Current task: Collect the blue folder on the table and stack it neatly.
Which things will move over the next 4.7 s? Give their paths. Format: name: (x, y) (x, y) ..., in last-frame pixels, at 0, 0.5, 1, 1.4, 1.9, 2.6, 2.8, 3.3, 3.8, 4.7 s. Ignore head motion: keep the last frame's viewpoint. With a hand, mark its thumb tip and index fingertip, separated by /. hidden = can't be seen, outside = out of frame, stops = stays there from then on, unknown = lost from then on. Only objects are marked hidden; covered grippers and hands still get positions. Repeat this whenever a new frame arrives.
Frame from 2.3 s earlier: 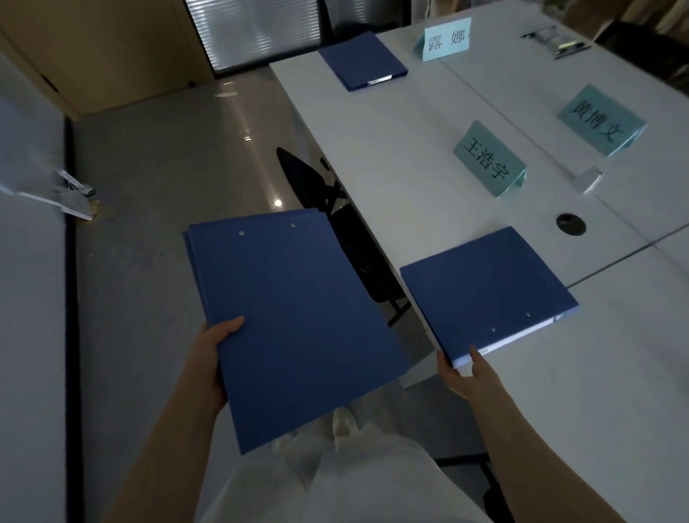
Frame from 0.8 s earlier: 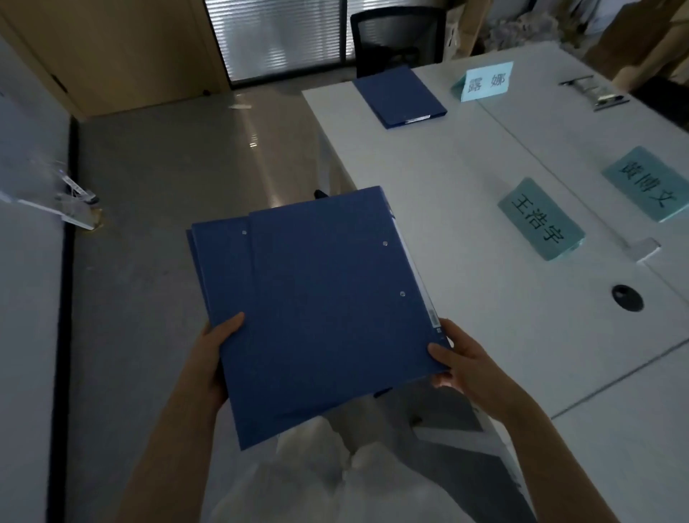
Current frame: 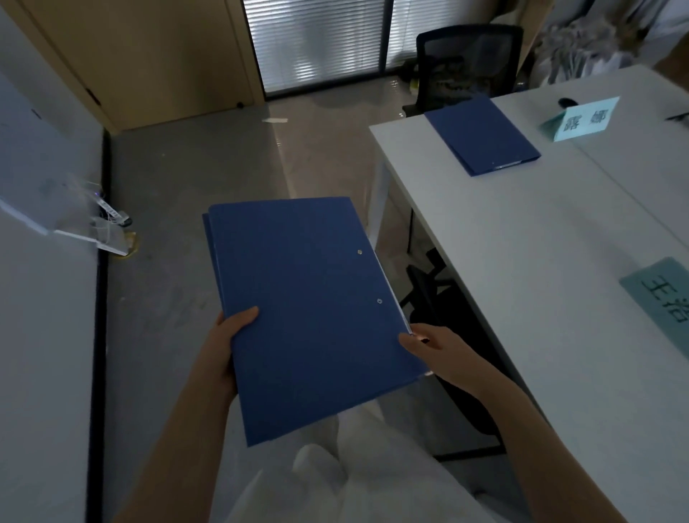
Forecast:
stack of blue folders: (307, 321) (327, 190) (307, 113) (304, 68) (340, 36) (366, 24) (366, 23) (369, 21) (372, 7) outside
blue folder: (312, 313) (332, 187) (311, 111) (307, 67) (344, 36) (369, 24) (369, 24) (371, 22) (375, 8) hidden
blue folder: (481, 135) (481, 135) (481, 135) (481, 135) (481, 135) (481, 135) (481, 135) (487, 130) (468, 35) outside
left hand: (264, 311)/(261, 298) (288, 180)/(290, 187) (279, 101)/(281, 112) (282, 54)/(285, 64) (326, 20)/(328, 27) (359, 6)/(361, 16) (361, 3)/(363, 16) (362, 2)/(365, 14) outside outside
right hand: (399, 335)/(393, 343) (383, 177)/(378, 186) (349, 107)/(351, 111) (343, 64)/(344, 81) (409, 87)/(401, 96) (442, 95)/(429, 114) (439, 106)/(433, 105) (441, 99)/(445, 107) (409, 25)/(420, 24) (429, 9)/(436, 6)

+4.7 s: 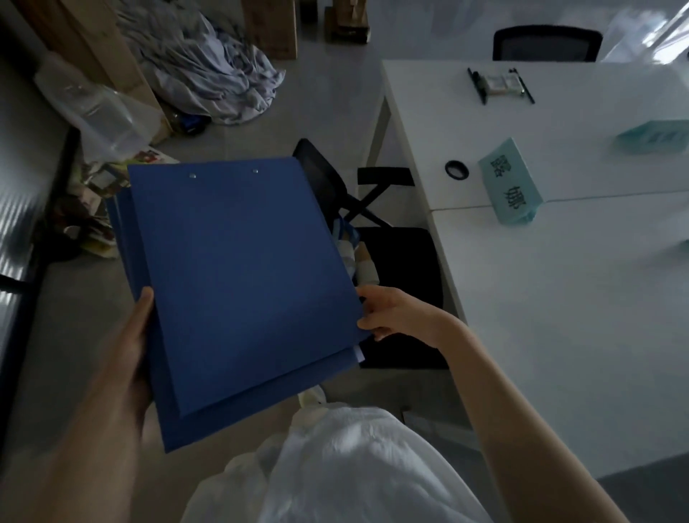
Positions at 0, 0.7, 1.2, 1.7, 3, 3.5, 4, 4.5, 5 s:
stack of blue folders: (237, 313) (161, 183) (203, 108) (237, 27) outside (479, 10) (450, 53) (458, 50) (472, 44)
blue folder: (245, 280) (193, 176) (226, 117) (250, 40) (420, 1) (464, 17) (434, 46) (442, 43) (471, 41)
left hand: (151, 282)/(178, 285) (93, 130)/(128, 148) (161, 54)/(182, 80) outside/(212, 10) outside outside/(476, 0) (455, 18)/(462, 5) (451, 18)/(463, 32) (478, 17)/(494, 46)
right hand: (358, 321)/(340, 298) (224, 173)/(229, 184) (246, 118)/(251, 113) (267, 22)/(279, 28) outside/(440, 21) (445, 20)/(476, 27) (411, 61)/(411, 74) (427, 39)/(432, 59) (455, 27)/(462, 52)

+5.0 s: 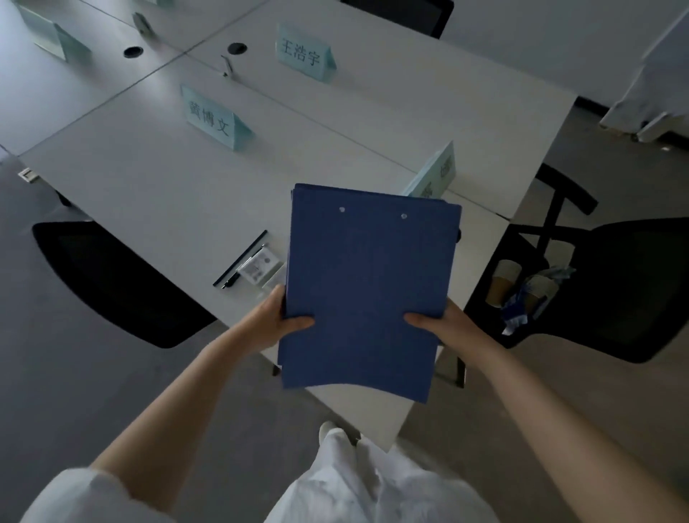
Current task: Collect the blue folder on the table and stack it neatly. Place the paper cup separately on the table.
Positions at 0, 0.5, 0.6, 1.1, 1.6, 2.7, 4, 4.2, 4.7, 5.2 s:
stack of blue folders: (368, 291) (368, 326) (368, 329) (369, 321) (362, 315) stops
blue folder: (368, 295) (368, 326) (368, 329) (369, 322) (356, 323) stops
stack of brown paper cups: (503, 283) (503, 283) (503, 283) (503, 283) (503, 283) (503, 283) (515, 268) (536, 261) (611, 250) (590, 263)
left hand: (317, 319)/(299, 287) (327, 305)/(319, 311) (326, 309)/(317, 313) (327, 304)/(318, 310) (321, 308)/(315, 289) (536, 285)/(520, 274) (522, 282)/(493, 274) (550, 279)/(517, 269) (639, 268)/(604, 216) (624, 277)/(577, 239)
right hand: (402, 314)/(407, 285) (400, 338)/(402, 338) (397, 341)/(404, 344) (396, 339)/(405, 344) (452, 350)/(455, 342) (593, 253)/(582, 250) (534, 249)/(523, 248) (559, 242)/(547, 240) (624, 232)/(605, 229) (588, 187)/(577, 184)

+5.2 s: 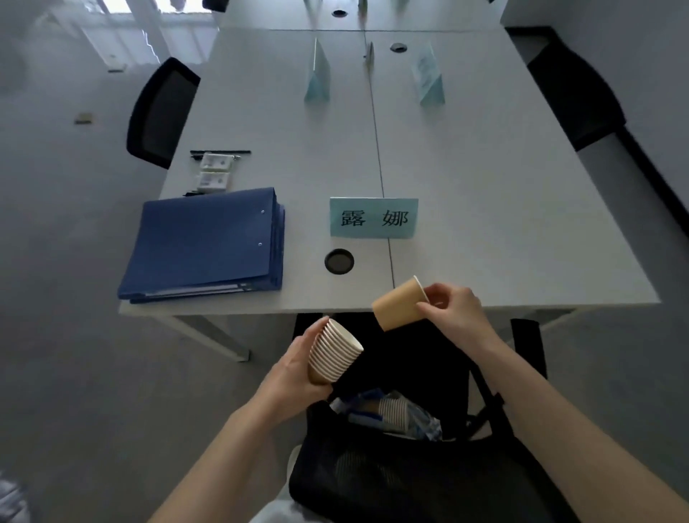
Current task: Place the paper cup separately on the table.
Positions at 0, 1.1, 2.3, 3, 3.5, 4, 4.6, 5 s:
stack of brown paper cups: (332, 354) (283, 334) outside outside (47, 62) (103, 28) (111, 3) outside
brown paper cup: (401, 305) (397, 255) hidden hidden hidden hidden hidden hidden
brown paper cup: hidden hidden outside (85, 122) (147, 80) (216, 71) stops
left hand: (333, 392)/(331, 315) (298, 362)/(263, 297) outside (1, 135)/outside (47, 73)/(51, 44) (102, 38)/(110, 14) (106, 13)/outside outside
right hand: (418, 306)/(418, 298) (297, 295)/(284, 293) outside (79, 117)/(83, 111) (138, 77)/(139, 75) (206, 71)/(208, 73) outside outside

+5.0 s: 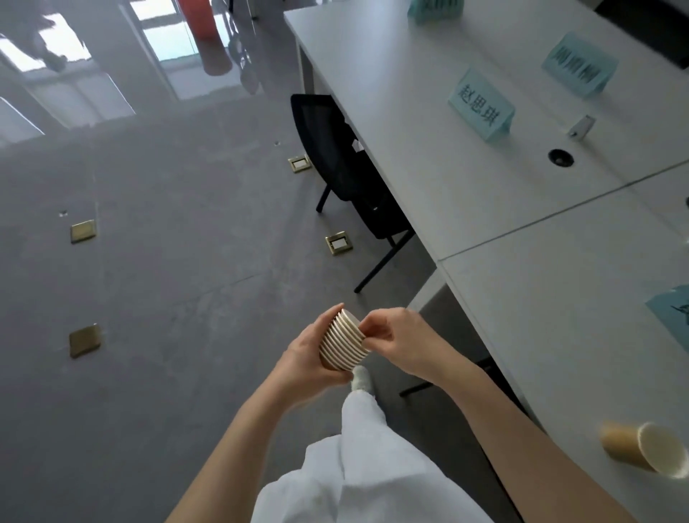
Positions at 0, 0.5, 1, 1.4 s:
stack of brown paper cups: (342, 344) (310, 195) (292, 122) (268, 88)
brown paper cup: hidden (331, 171) (396, 115) (393, 118)
left hand: (352, 379)/(345, 304) (317, 218)/(309, 168) (300, 140)/(292, 99) (272, 103)/(272, 68)
right hand: (362, 342)/(357, 329) (341, 171)/(344, 171) (394, 117)/(396, 120) (391, 118)/(398, 123)

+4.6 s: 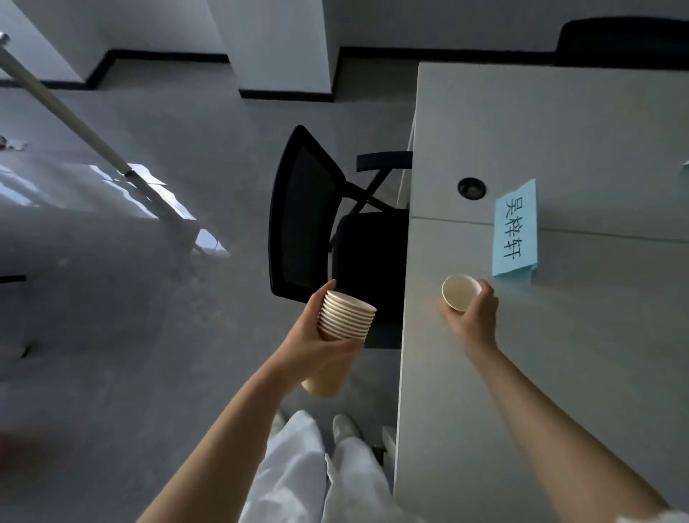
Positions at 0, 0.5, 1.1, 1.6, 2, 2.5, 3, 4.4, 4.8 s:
stack of brown paper cups: (339, 336) (293, 321) (104, 284) (121, 186) (178, 104) (223, 40) outside outside outside
left hand: (358, 346)/(339, 282) (312, 333)/(298, 274) (114, 260)/(135, 242) (131, 164)/(149, 165) (191, 82)/(202, 98) (237, 21)/(245, 40) outside outside outside
right hand: (442, 308)/(479, 289) (365, 297)/(366, 284) (135, 261)/(135, 260) (153, 174)/(151, 174) (204, 91)/(201, 86) (247, 31)/(246, 30) outside outside outside

